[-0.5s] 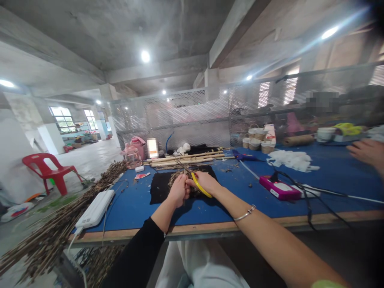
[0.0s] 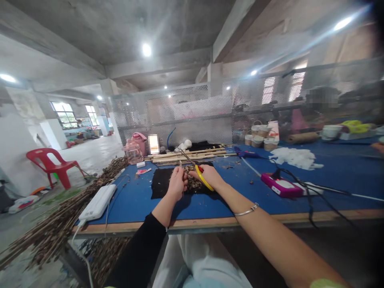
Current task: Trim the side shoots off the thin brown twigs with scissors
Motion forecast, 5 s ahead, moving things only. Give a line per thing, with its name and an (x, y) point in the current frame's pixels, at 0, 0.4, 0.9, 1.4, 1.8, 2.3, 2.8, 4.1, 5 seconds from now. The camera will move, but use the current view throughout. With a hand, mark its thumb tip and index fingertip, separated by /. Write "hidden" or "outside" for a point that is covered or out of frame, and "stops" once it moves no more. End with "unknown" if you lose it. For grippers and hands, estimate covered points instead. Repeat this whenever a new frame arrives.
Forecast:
thin brown twig: (181, 165) (182, 168) (183, 168) (183, 169) (184, 169) (181, 166) (186, 167) (187, 170) (184, 170)
left hand: (184, 165)/(184, 173) (183, 166)/(184, 172) (184, 167)/(185, 174) (184, 167)/(185, 175) (184, 167)/(185, 175) (184, 168)/(186, 171) (189, 170)/(189, 167) (190, 172)/(191, 172) (187, 172)/(186, 171)
right hand: (191, 174)/(199, 176) (186, 180)/(189, 175) (184, 182)/(192, 177) (185, 179)/(193, 175) (185, 180)/(193, 177) (187, 177)/(195, 175) (188, 180)/(197, 167) (187, 181)/(196, 173) (186, 180)/(196, 178)

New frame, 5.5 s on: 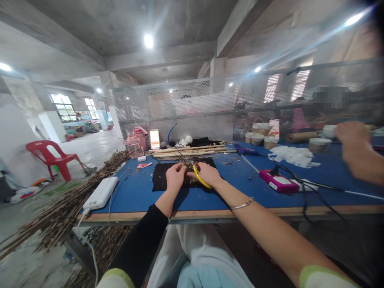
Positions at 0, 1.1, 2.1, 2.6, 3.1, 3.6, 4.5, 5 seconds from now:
yellow-handled scissors: (193, 166) (202, 160) (193, 163) stops
thin brown twig: (184, 163) (176, 161) (185, 158) (187, 159) (188, 161) stops
left hand: (186, 166)/(185, 164) (178, 164)/(178, 164) (189, 161)/(187, 158) (190, 162)/(186, 159) (192, 164)/(190, 160) stops
right hand: (188, 174)/(196, 170) (195, 162)/(204, 160) (189, 172)/(195, 162) (188, 174)/(192, 164) unknown

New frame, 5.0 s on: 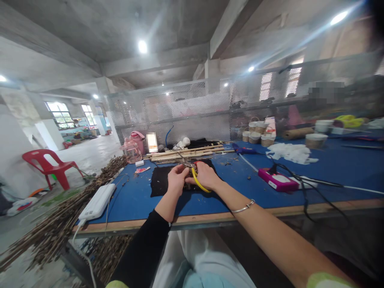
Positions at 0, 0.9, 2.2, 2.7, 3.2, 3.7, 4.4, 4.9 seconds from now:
thin brown twig: (186, 166) (184, 167) (183, 164) (180, 160) (183, 164) stops

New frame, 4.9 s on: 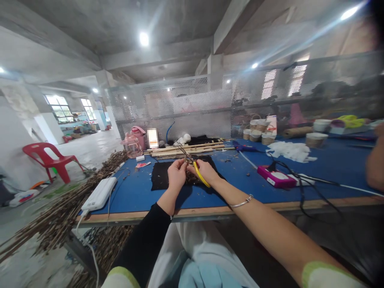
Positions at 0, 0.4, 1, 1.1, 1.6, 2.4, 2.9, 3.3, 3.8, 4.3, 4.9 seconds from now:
yellow-handled scissors: (194, 163) (195, 161) (192, 163) (192, 162) (193, 162) (192, 164) (193, 164) (192, 165) (208, 149) (212, 152) (187, 156)
thin brown twig: (185, 160) (181, 158) (184, 160) (184, 160) (185, 160) (185, 160) (185, 161) (180, 161) (163, 159) (163, 154) (177, 153)
left hand: (186, 164)/(187, 160) (182, 161)/(185, 160) (185, 162)/(188, 164) (185, 162)/(189, 164) (188, 163)/(191, 162) (188, 163)/(190, 161) (188, 163)/(190, 162) (182, 163)/(184, 163) (164, 163)/(164, 165) (165, 155)/(168, 156) (177, 152)/(180, 157)
right hand: (188, 169)/(195, 169) (190, 167)/(196, 167) (187, 175)/(195, 163) (188, 175)/(195, 162) (188, 173)/(197, 164) (188, 174)/(196, 167) (188, 172)/(196, 169) (188, 171)/(197, 170) (202, 148)/(207, 159) (207, 155)/(212, 156) (184, 166)/(190, 153)

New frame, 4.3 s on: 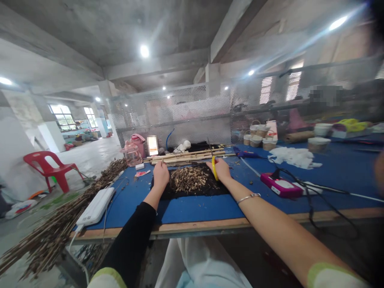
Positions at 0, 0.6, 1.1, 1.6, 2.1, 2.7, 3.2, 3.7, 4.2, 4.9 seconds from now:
yellow-handled scissors: (213, 160) (187, 165) (186, 166) (188, 167) (187, 169) (188, 168) (202, 159) (187, 167) stops
thin brown twig: (162, 162) (177, 162) (181, 163) (182, 163) (180, 164) (178, 162) (174, 159) (177, 161) stops
left hand: (164, 163)/(167, 164) (177, 161)/(179, 165) (181, 162)/(186, 164) (182, 163)/(186, 167) (179, 163)/(184, 167) (178, 164)/(181, 164) (173, 163)/(176, 161) (177, 164)/(179, 162) stops
right hand: (208, 162)/(213, 164) (184, 175)/(189, 161) (182, 179)/(188, 164) (181, 177)/(188, 171) (181, 176)/(189, 173) (183, 176)/(187, 172) (194, 165)/(198, 160) (183, 175)/(185, 171) (188, 175)/(180, 169) (187, 175)/(184, 175)

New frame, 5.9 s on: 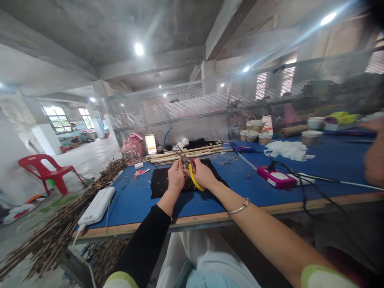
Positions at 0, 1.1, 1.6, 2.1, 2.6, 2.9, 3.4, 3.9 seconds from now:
yellow-handled scissors: (189, 164) (191, 165) (190, 167) (200, 159) (205, 157) (203, 158) (194, 162) (188, 166)
thin brown twig: hidden hidden hidden hidden hidden (193, 176) (179, 160) (181, 164)
left hand: (180, 162)/(185, 161) (181, 165)/(185, 167) (179, 165)/(183, 168) (178, 165)/(178, 169) (197, 188)/(193, 186) (194, 184)/(192, 183) (180, 164)/(183, 165) (184, 166)/(186, 166)
right hand: (186, 171)/(192, 167) (186, 173)/(193, 170) (186, 172)/(193, 173) (195, 162)/(200, 166) (200, 157)/(204, 164) (198, 159)/(202, 166) (190, 168)/(193, 167) (185, 180)/(190, 166)

